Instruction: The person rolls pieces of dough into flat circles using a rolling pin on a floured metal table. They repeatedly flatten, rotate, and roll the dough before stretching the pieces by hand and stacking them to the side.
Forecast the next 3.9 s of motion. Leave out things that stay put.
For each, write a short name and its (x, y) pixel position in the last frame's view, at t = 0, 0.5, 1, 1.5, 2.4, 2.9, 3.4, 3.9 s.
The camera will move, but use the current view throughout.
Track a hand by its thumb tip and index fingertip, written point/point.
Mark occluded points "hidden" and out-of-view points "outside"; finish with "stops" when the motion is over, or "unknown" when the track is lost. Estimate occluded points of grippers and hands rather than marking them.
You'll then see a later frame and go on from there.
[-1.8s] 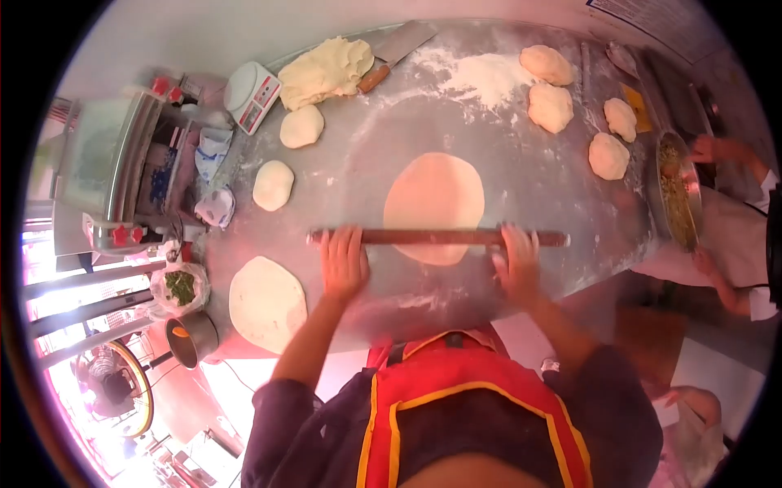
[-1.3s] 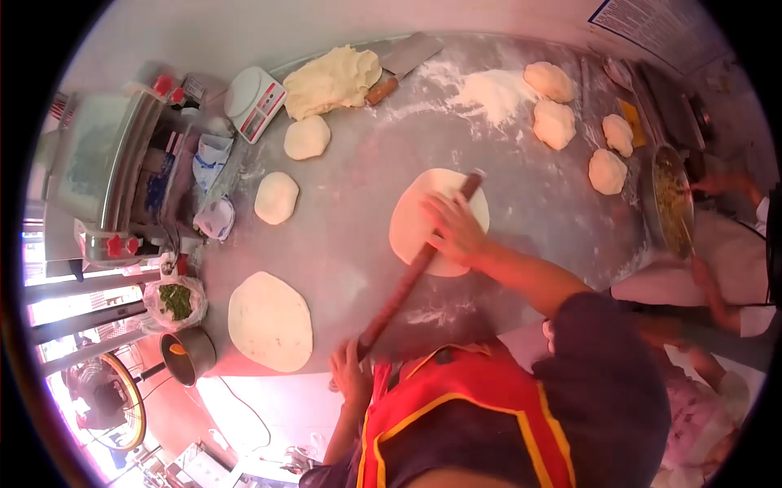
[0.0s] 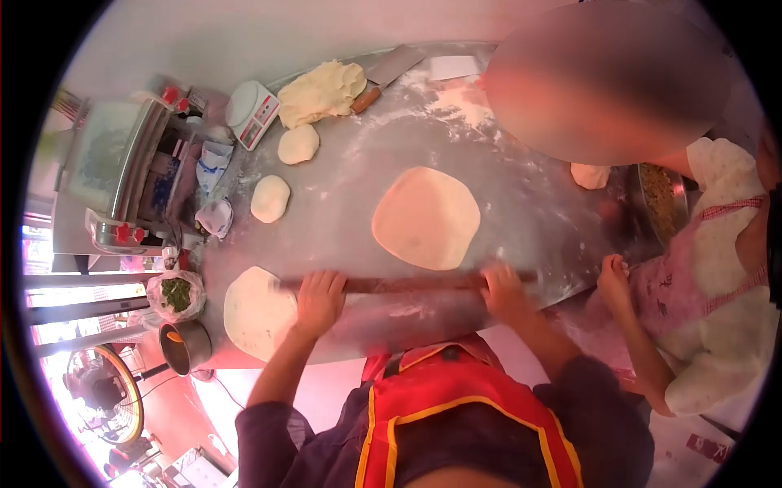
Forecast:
wooden rolling pin: (409, 284) (481, 229) (489, 227) (437, 247) (492, 184) stops
flat dough round: (425, 218) (425, 218) (425, 218) (437, 211) (432, 213) (418, 218) (400, 275) (413, 255)
left hand: (346, 295)/(342, 279) (518, 186)/(515, 155) (524, 189)/(522, 156) (456, 215)/(456, 181) (414, 201)/(405, 197) (368, 250)/(375, 238) (378, 314)/(392, 296) (351, 295)/(337, 270)
right hand: (481, 289)/(481, 269) (513, 335)/(523, 327) (516, 331)/(527, 326) (464, 343)/(476, 340) (466, 196)/(469, 174) (470, 240)/(469, 234) (454, 293)/(446, 284) (359, 297)/(353, 261)

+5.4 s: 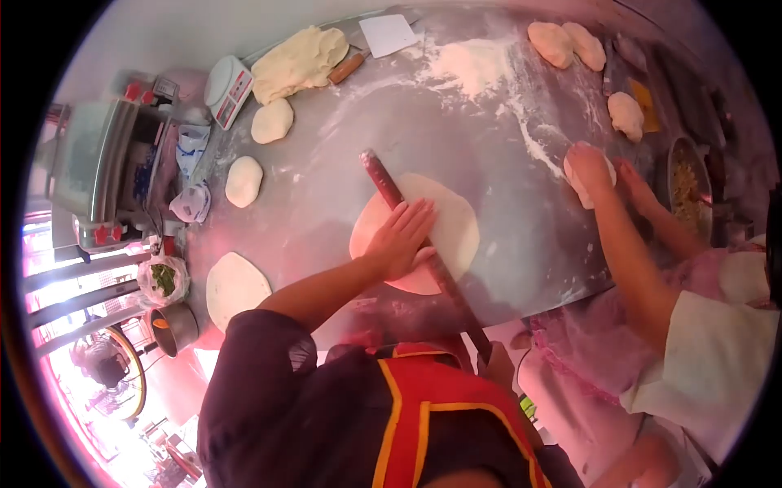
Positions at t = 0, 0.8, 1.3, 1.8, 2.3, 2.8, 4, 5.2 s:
wooden rolling pin: (430, 256) (405, 262) (402, 252) (398, 222) (402, 290) (419, 202) (341, 246) (326, 228)
flat dough round: (414, 233) (415, 233) (413, 232) (411, 220) (411, 224) (415, 228) (399, 233) (203, 362)
left hand: (437, 246)/(437, 208) (413, 248)/(410, 208) (338, 268)/(325, 243) (330, 225)/(310, 197) (338, 309)/(324, 285) (365, 199)/(348, 171) (322, 341)/(308, 336) (192, 339)/(183, 336)
right hand: (480, 355)/(488, 347) (443, 353)/(458, 348) (479, 251)/(488, 224) (466, 206)/(474, 172) (470, 298)/(478, 271) (493, 202)/(506, 174) (343, 184)/(335, 155) (314, 317)/(307, 303)

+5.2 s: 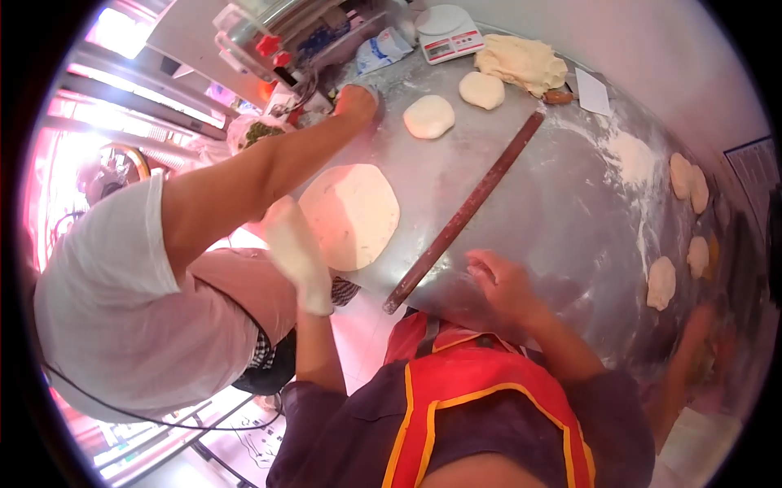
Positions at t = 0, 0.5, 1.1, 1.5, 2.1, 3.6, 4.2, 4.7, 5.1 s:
wooden rolling pin: (468, 210) (468, 210) (468, 210) (468, 210) (474, 199) (520, 254) (509, 265) (536, 219) (520, 253)
flat dough round: (297, 250) (346, 218) stops
round dough piece: (429, 117) (429, 117) (426, 124) (530, 175) (548, 250) (543, 243) (528, 263) (539, 240) (534, 249)
left hand: (318, 218)/(306, 208) (465, 178)/(454, 148) (432, 119)/(413, 111) (523, 167)/(509, 150) (450, 244)/(443, 228) (485, 237)/(498, 228) (478, 247)/(490, 230) (542, 166)/(539, 133) (500, 208)/(500, 178)
right hand: (474, 271)/(472, 256) (588, 215)/(613, 205) (572, 237)/(584, 213) (576, 203)/(593, 180) (535, 246)/(551, 220) (561, 241)/(579, 222) (561, 296)/(575, 283) (602, 217)/(620, 204) (580, 271)/(597, 257)

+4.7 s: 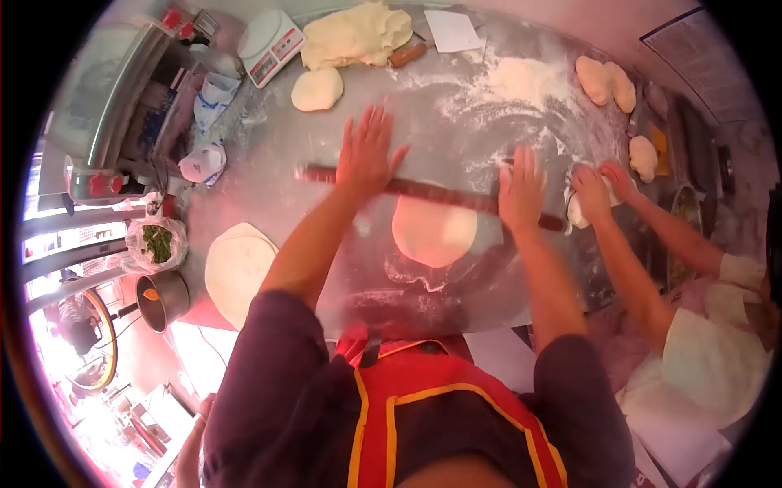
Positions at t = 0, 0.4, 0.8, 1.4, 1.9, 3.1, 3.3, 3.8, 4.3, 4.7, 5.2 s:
wooden rolling pin: (434, 194) (430, 236) (429, 239) (427, 261) (421, 269) (414, 276) (423, 241) (421, 254) (412, 285) (428, 267) (435, 230)
round dough piece: (434, 226) (433, 236) (436, 230) (437, 224) (416, 249) (429, 240) (429, 233) (433, 226) (400, 233) (432, 261) (435, 236)
left hand: (403, 145)/(386, 110) (373, 214)/(359, 183) (379, 205)/(366, 169) (355, 276)/(355, 268) (351, 285)/(351, 273) (351, 283)/(336, 250) (364, 221)/(348, 188) (345, 266)/(347, 252) (342, 304)/(344, 294) (372, 270)/(360, 239) (380, 215)/(364, 176)
right hand: (504, 168)/(521, 145) (496, 239)/(512, 216) (499, 236)/(516, 211) (437, 202)/(449, 190) (440, 236)/(453, 240) (469, 317)/(486, 292) (485, 254)/(505, 228) (446, 195)/(461, 169) (385, 204)/(393, 196) (495, 285)/(509, 262) (502, 242)/(518, 219)

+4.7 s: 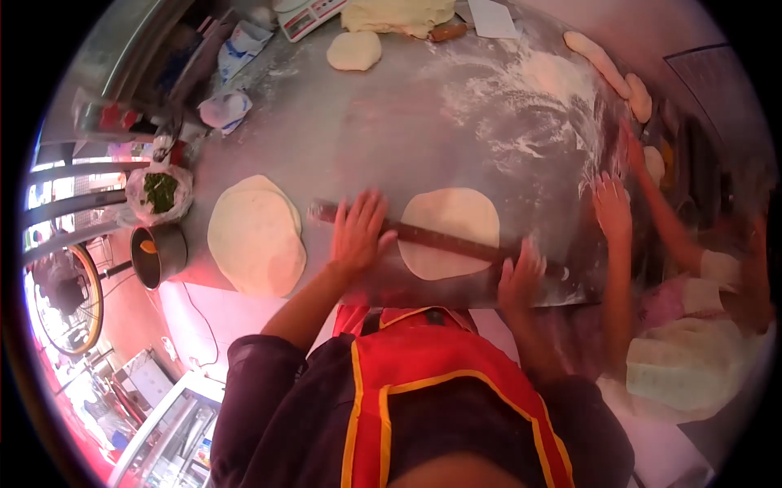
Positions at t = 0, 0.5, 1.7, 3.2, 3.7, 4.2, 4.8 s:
wooden rolling pin: (440, 240) (455, 205) (445, 237) (422, 258) (452, 289) (374, 239) (431, 272)
round dough piece: (448, 233) (455, 209) (457, 211) (448, 203) stops
left hand: (390, 235)/(383, 202) (405, 180)/(395, 139) (378, 229)/(381, 222) (370, 331)/(354, 332) (411, 340)/(394, 335) (342, 321)/(329, 317) (370, 281)/(369, 266)
right hand: (509, 263)/(524, 242) (520, 222)/(537, 202) (506, 272)/(509, 253) (429, 205)/(424, 173) (499, 266)/(500, 240) (362, 177)/(347, 152) (501, 289)/(504, 270)

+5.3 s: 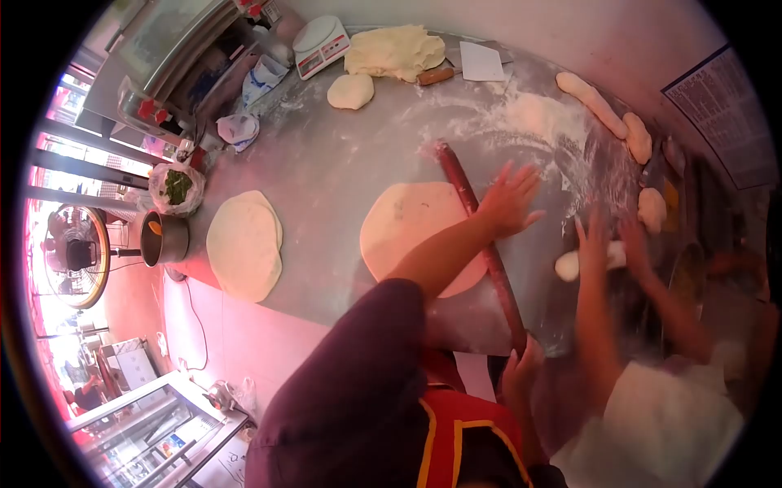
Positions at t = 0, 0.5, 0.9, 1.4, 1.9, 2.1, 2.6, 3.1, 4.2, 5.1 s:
wooden rolling pin: (489, 249) (419, 276) (418, 261) (494, 223) (494, 223) (494, 223) (493, 199) (497, 208) (510, 235) (390, 263)
round dough piece: (425, 238) (423, 243) (419, 244) (431, 243) (418, 240) (295, 216) (249, 240) stops
round dough piece: (351, 90) (351, 90) (351, 90) (351, 90) (351, 90) (351, 90) (351, 90) (369, 91) (397, 231) (388, 247)
left hand: (541, 215)/(538, 181) (443, 248)/(448, 214) (354, 244)/(341, 214) (410, 241)/(400, 226) (339, 300)/(342, 285) (244, 294)/(238, 277) (329, 115)/(313, 112) (374, 89)/(361, 91) (436, 253)/(443, 220) (335, 225)/(326, 189)
right hand: (514, 352)/(528, 334) (455, 373)/(467, 361) (444, 356)/(460, 348) (466, 273)/(478, 255) (370, 225)/(373, 199) (239, 230)/(233, 205) (478, 261)/(504, 245) (489, 273)/(510, 259) (498, 304)/(518, 293) (412, 305)/(427, 289)

